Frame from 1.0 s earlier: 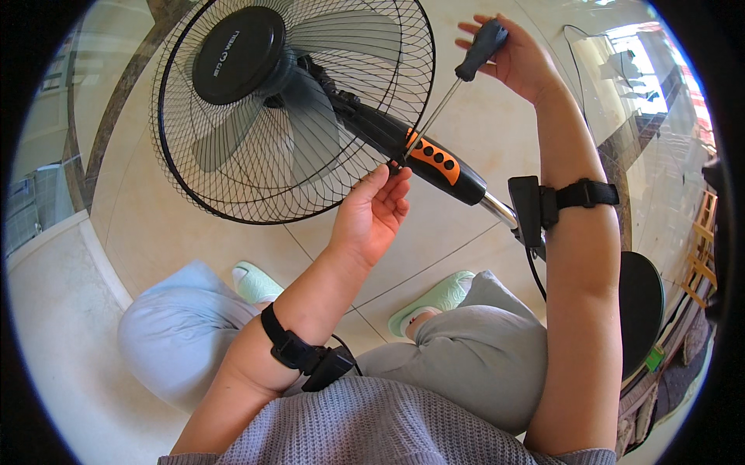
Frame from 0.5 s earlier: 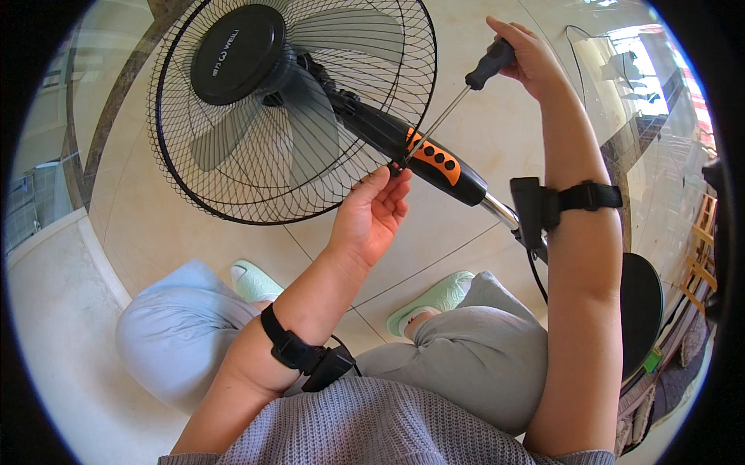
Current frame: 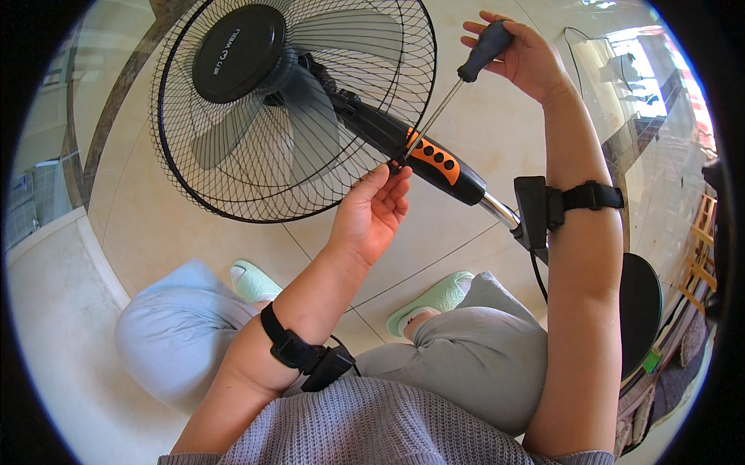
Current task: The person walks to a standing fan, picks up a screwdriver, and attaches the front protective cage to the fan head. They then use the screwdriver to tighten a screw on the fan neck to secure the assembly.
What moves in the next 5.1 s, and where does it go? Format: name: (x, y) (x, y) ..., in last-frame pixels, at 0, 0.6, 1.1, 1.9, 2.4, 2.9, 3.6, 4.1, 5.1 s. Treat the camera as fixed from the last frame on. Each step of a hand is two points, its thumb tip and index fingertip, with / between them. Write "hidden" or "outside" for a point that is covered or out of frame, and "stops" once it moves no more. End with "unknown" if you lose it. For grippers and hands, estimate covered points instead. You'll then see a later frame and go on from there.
right hand: (505, 16)/(481, 18) (498, 19)/(484, 30) (501, 15)/(485, 26) (497, 26)/(485, 30) (495, 18)/(482, 26) (494, 26)/(483, 31) (487, 20)/(487, 25) (499, 17)/(481, 16) (498, 30)/(491, 38)

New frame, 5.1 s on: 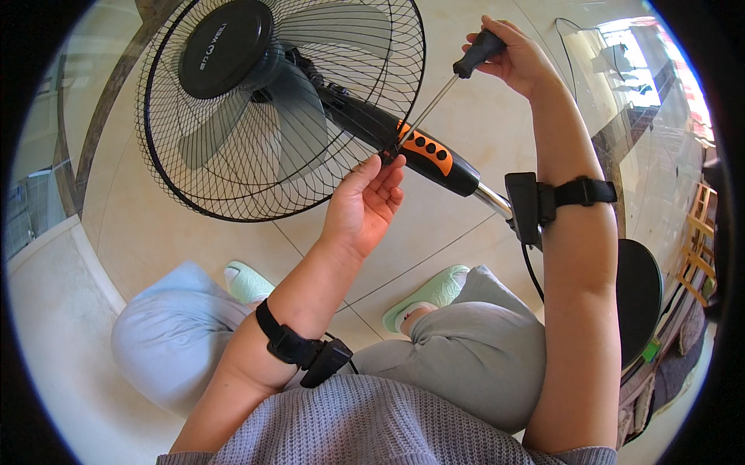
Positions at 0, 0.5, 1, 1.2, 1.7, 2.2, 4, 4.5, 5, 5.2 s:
screwdriver with dark handle: (456, 76) (458, 79) (459, 71) (459, 79) (461, 71) (464, 81) (479, 91) (512, 93) (530, 91) (532, 95)
left hand: (373, 158)/(382, 157) (372, 157)/(381, 157) (372, 158)/(381, 158) (372, 158)/(381, 158) (374, 159)/(381, 159) (378, 159)/(383, 159) (222, 187)/(233, 179) (157, 138)/(168, 122) (162, 128)/(169, 114) (164, 124)/(172, 112)
right hand: (488, 18)/(482, 27) (496, 24)/(483, 29) (500, 11)/(481, 11) (488, 17)/(481, 30) (503, 13)/(485, 19) (489, 24)/(484, 30) (505, 36)/(488, 30) (528, 44)/(515, 40) (545, 47)/(531, 43) (548, 50)/(534, 46)

